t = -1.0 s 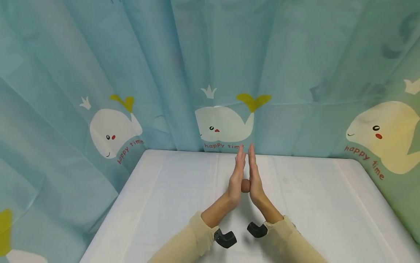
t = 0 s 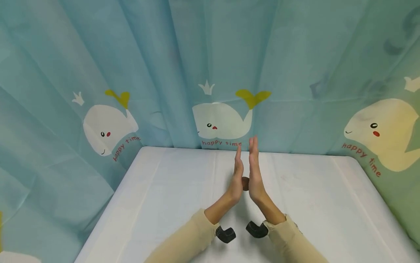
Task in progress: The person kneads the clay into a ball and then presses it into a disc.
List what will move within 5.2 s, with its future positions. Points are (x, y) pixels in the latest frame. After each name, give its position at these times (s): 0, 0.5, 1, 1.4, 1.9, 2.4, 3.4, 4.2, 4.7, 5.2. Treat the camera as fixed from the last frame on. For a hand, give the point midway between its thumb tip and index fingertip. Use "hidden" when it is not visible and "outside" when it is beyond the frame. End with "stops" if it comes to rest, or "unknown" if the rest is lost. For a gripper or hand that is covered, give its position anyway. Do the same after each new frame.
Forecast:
brown clay ball: (245, 183) (239, 186) (242, 186) (251, 181) (240, 182) (244, 186) (248, 187) (249, 187) (241, 189) (241, 191)
left hand: (239, 151) (232, 148) (237, 141) (243, 151) (234, 142) (240, 144) (244, 151) (244, 157) (236, 153) (239, 153)
right hand: (255, 146) (246, 155) (252, 156) (263, 141) (250, 155) (252, 158) (259, 147) (261, 145) (249, 154) (249, 159)

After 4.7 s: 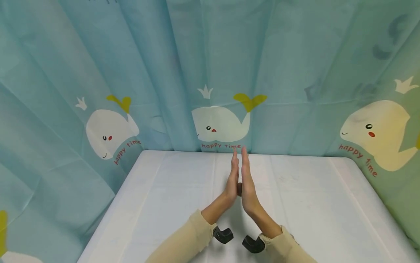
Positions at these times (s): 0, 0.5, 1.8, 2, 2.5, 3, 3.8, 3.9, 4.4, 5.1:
brown clay ball: (240, 189) (240, 191) (237, 187) (242, 185) (235, 187) (235, 185) (243, 182) (240, 181) (242, 179) (240, 185)
right hand: (247, 155) (247, 160) (242, 158) (248, 149) (241, 158) (241, 157) (251, 146) (250, 150) (252, 145) (245, 151)

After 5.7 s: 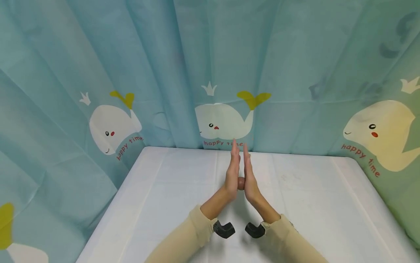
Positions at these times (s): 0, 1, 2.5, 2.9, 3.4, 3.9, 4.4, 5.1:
left hand: (234, 145) (238, 148) (237, 147) (231, 143) (234, 145) (239, 149) (243, 153) (239, 151)
right hand: (247, 150) (249, 151) (247, 146) (240, 157) (245, 154) (251, 152) (254, 145) (251, 151)

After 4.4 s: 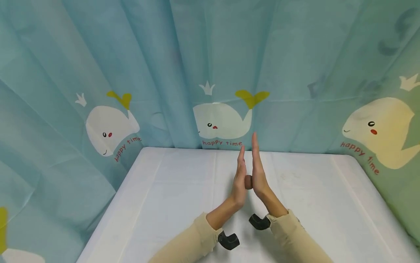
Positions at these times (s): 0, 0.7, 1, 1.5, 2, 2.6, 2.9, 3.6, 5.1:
brown clay ball: (249, 182) (246, 184) (242, 185) (240, 187) (242, 186) (244, 186) (244, 189) (248, 189) (245, 190)
left hand: (242, 153) (238, 151) (235, 151) (234, 147) (236, 148) (239, 151) (241, 156) (243, 159) (239, 149)
right hand: (253, 144) (250, 150) (246, 153) (245, 159) (247, 157) (251, 155) (250, 155) (257, 152) (251, 162)

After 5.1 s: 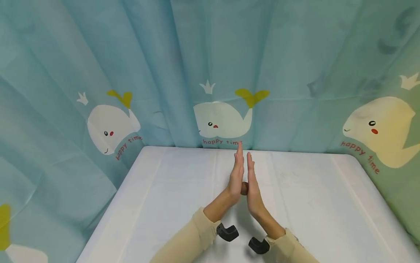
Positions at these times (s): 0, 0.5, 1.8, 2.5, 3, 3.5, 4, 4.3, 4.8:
brown clay ball: (245, 188) (249, 186) (245, 185) (247, 185) (250, 183) (249, 183) (247, 184) (252, 183) (251, 182)
left hand: (239, 148) (243, 152) (240, 148) (241, 152) (243, 155) (244, 151) (243, 148) (246, 156) (245, 153)
right hand: (251, 161) (256, 155) (253, 153) (253, 153) (257, 147) (257, 151) (254, 155) (262, 147) (259, 151)

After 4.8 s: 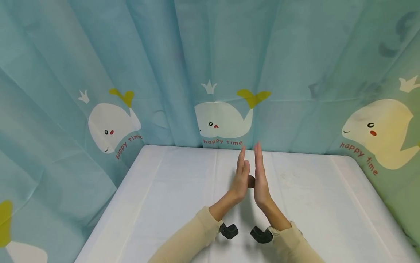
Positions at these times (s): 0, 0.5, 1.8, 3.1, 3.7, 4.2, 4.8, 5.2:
right hand: (260, 151) (258, 158) (257, 158) (262, 149) (263, 145) (265, 144) (262, 149) (261, 153)

